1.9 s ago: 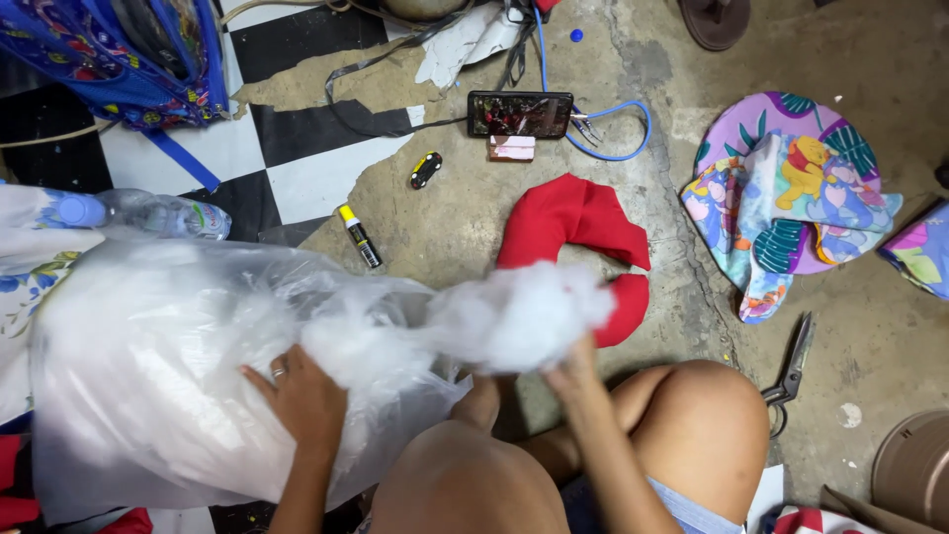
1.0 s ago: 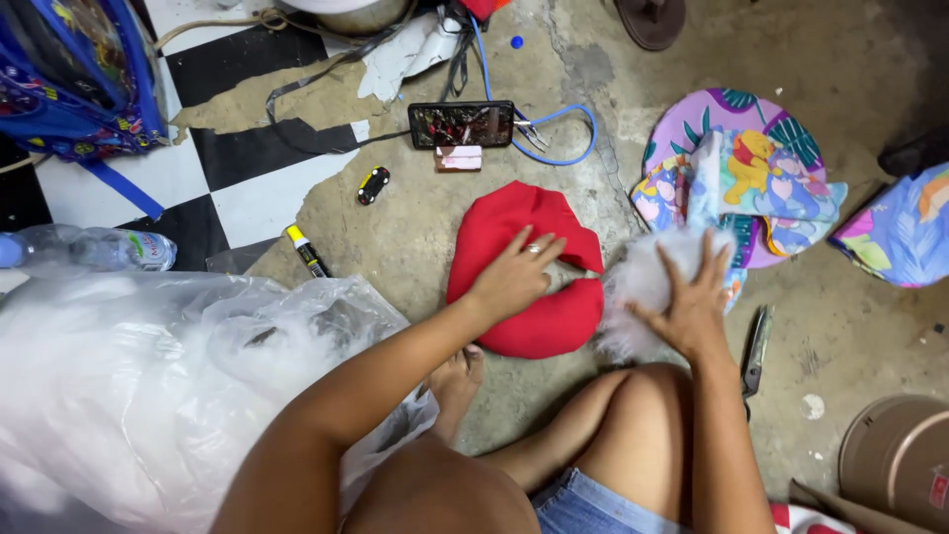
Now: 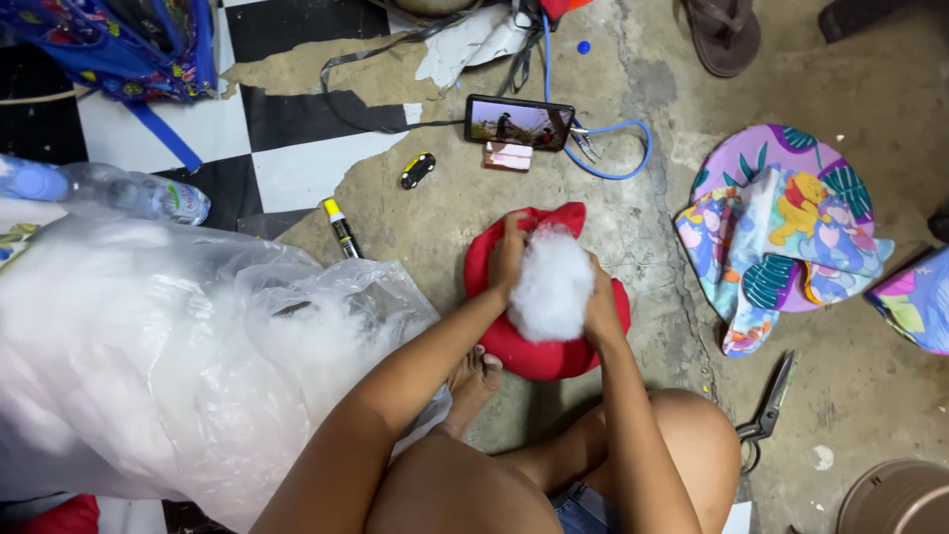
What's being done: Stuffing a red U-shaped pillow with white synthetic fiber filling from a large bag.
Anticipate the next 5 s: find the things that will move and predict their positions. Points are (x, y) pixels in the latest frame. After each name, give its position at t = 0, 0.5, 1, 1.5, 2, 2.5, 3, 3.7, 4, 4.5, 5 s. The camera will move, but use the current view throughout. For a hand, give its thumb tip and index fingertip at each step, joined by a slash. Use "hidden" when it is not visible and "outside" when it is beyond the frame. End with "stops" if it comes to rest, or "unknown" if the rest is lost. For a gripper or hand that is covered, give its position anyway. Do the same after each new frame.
clump of white fiber filling: (552, 285) (558, 285) (558, 289) (557, 298) (557, 287) (559, 286) (561, 291) (564, 282) (555, 283) (563, 301) (555, 286)
left hand: (527, 225)/(531, 222) (549, 255)/(552, 241) (569, 260)/(563, 231) (564, 272)/(573, 239) (553, 260)/(546, 208) (553, 266)/(550, 207) (552, 274)/(550, 211) (557, 276)/(562, 211) (551, 264)/(547, 215) (562, 309)/(588, 235) (548, 260)/(547, 211)
right hand: (563, 277)/(566, 258) (566, 267)/(576, 271) (578, 259)/(590, 256) (556, 271)/(573, 261) (577, 258)/(575, 254) (558, 264)/(572, 258) (564, 265)/(589, 253) (568, 281)/(597, 251) (564, 274)/(577, 258) (582, 276)/(595, 268) (537, 305)/(578, 252)

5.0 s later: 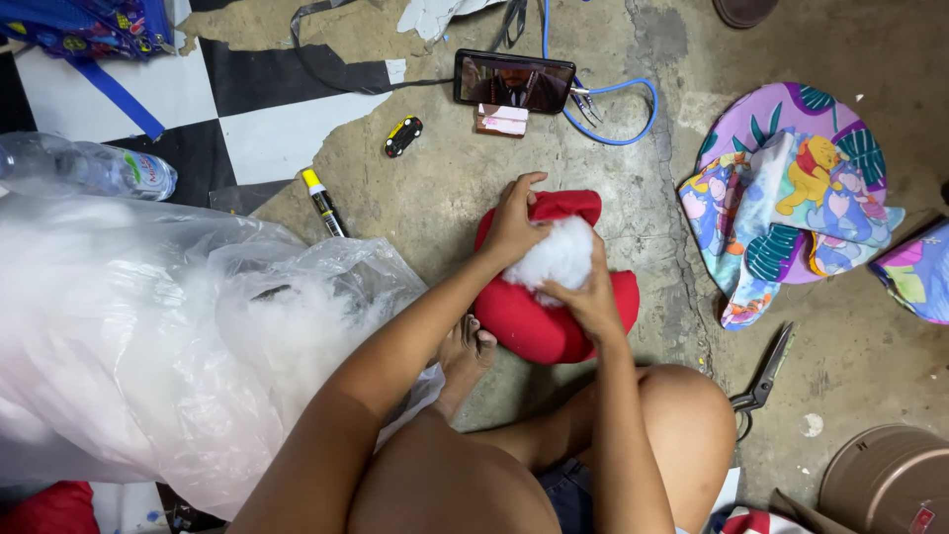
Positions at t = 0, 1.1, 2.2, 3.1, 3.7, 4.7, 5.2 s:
left hand: (545, 229)/(545, 177) (557, 230)/(580, 193) (536, 275)/(513, 259) (544, 209)/(527, 193) (534, 224)/(519, 236) (526, 226)/(529, 231) (531, 219)/(537, 226)
right hand: (534, 279)/(578, 222) (568, 249)/(580, 239) (615, 247)/(610, 257) (537, 255)/(543, 238) (532, 279)/(533, 304) (527, 264)/(529, 254) (524, 251)/(538, 239)

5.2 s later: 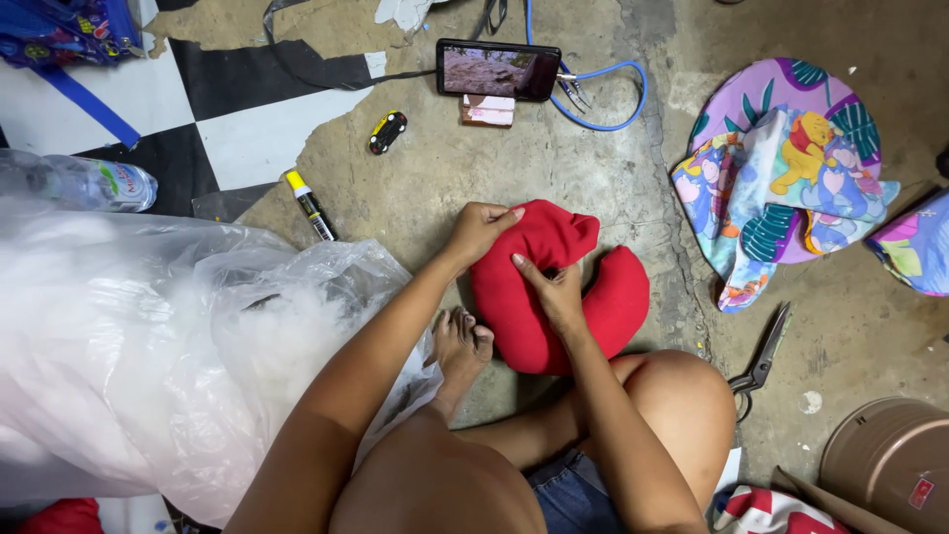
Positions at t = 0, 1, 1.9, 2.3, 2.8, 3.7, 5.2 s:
red U-shaped pillow: (526, 294) (532, 296) (525, 282) (523, 287) (530, 282) (529, 295) (517, 263)
left hand: (518, 215)/(524, 221) (507, 248)/(500, 236) (529, 219)/(520, 181) (559, 203)/(552, 203) (559, 193)/(561, 195) (578, 202)/(577, 206) (570, 188)/(553, 174)
right hand: (511, 249)/(525, 236) (564, 245)/(563, 259) (564, 242)/(570, 245) (577, 242)/(579, 227) (572, 237)/(578, 225) (516, 278)/(538, 272) (549, 228)/(552, 245)

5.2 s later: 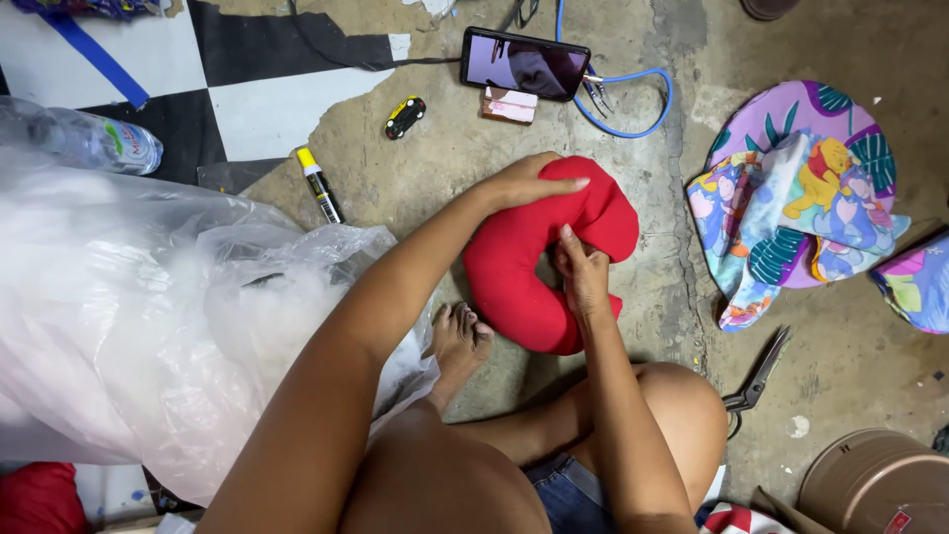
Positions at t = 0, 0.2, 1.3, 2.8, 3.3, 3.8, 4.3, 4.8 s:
red U-shaped pillow: (526, 260) (524, 268) (538, 261) (550, 240) (550, 240) (524, 250) (533, 256) (527, 272)
clump of white fiber filling: hidden hidden hidden (537, 271) (619, 296) (590, 292) (575, 249) (561, 264)
left hand: (591, 190)/(573, 173) (593, 186)/(588, 177) (568, 243)/(569, 205) (313, 365)/(293, 311) (523, 279)/(530, 272) (576, 203)/(593, 179) (573, 188)/(607, 172) (554, 195)/(577, 171)
right hand: (563, 227)/(564, 245) (552, 222)/(549, 253) (591, 259)/(631, 248) (514, 281)/(507, 272) (657, 312)/(682, 286) (544, 322)/(588, 284) (582, 254)/(594, 198) (559, 263)/(567, 233)

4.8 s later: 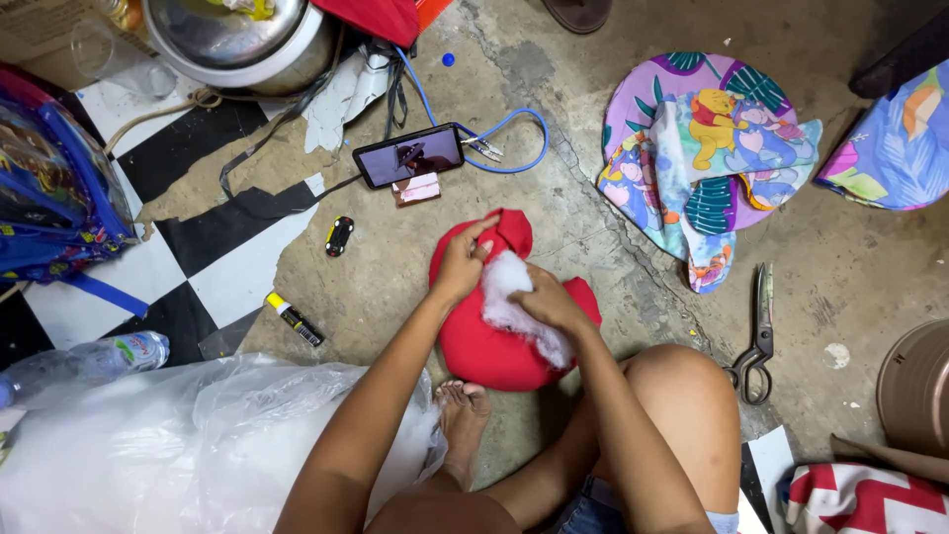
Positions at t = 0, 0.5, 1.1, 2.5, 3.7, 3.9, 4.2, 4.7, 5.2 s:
red U-shaped pillow: (489, 319) (497, 323) (493, 323) (499, 329) (558, 313) (547, 323) (539, 323) (532, 317) (515, 318)
clump of white fiber filling: (513, 300) (515, 291) (512, 303) (505, 280) (498, 255) (497, 287) hidden hidden hidden
left hand: (485, 244)/(494, 217) (504, 249)/(510, 230) (496, 282)/(517, 232) (487, 252)/(485, 221) (476, 257)/(479, 251) (476, 262)/(473, 268) (482, 266)/(477, 285) (476, 265)/(470, 277) (464, 284)/(465, 286)
right hand: (507, 301)/(509, 270) (513, 275)/(532, 256) (510, 274)/(527, 263) (504, 278)/(510, 250) (495, 261)/(504, 247) (492, 299)/(499, 290) (465, 315)/(460, 335) (453, 340)/(462, 316) (479, 309)/(484, 303)

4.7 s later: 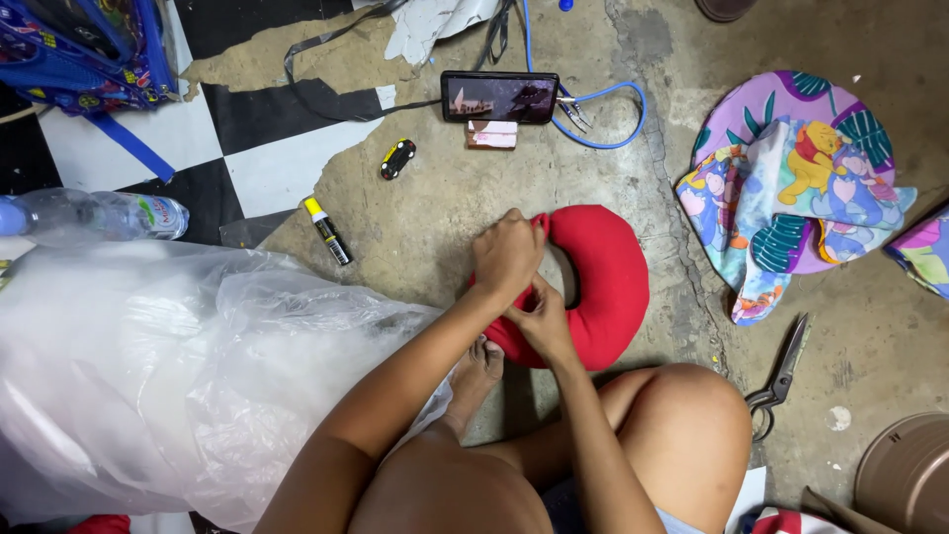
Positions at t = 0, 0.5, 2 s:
red U-shaped pillow: (581, 300) (564, 296) (558, 306)
left hand: (538, 231)/(525, 241) (524, 247)/(514, 249) (514, 239)/(510, 246)
right hand: (490, 299)/(505, 277) (524, 276)/(530, 271) (522, 255)/(523, 258)

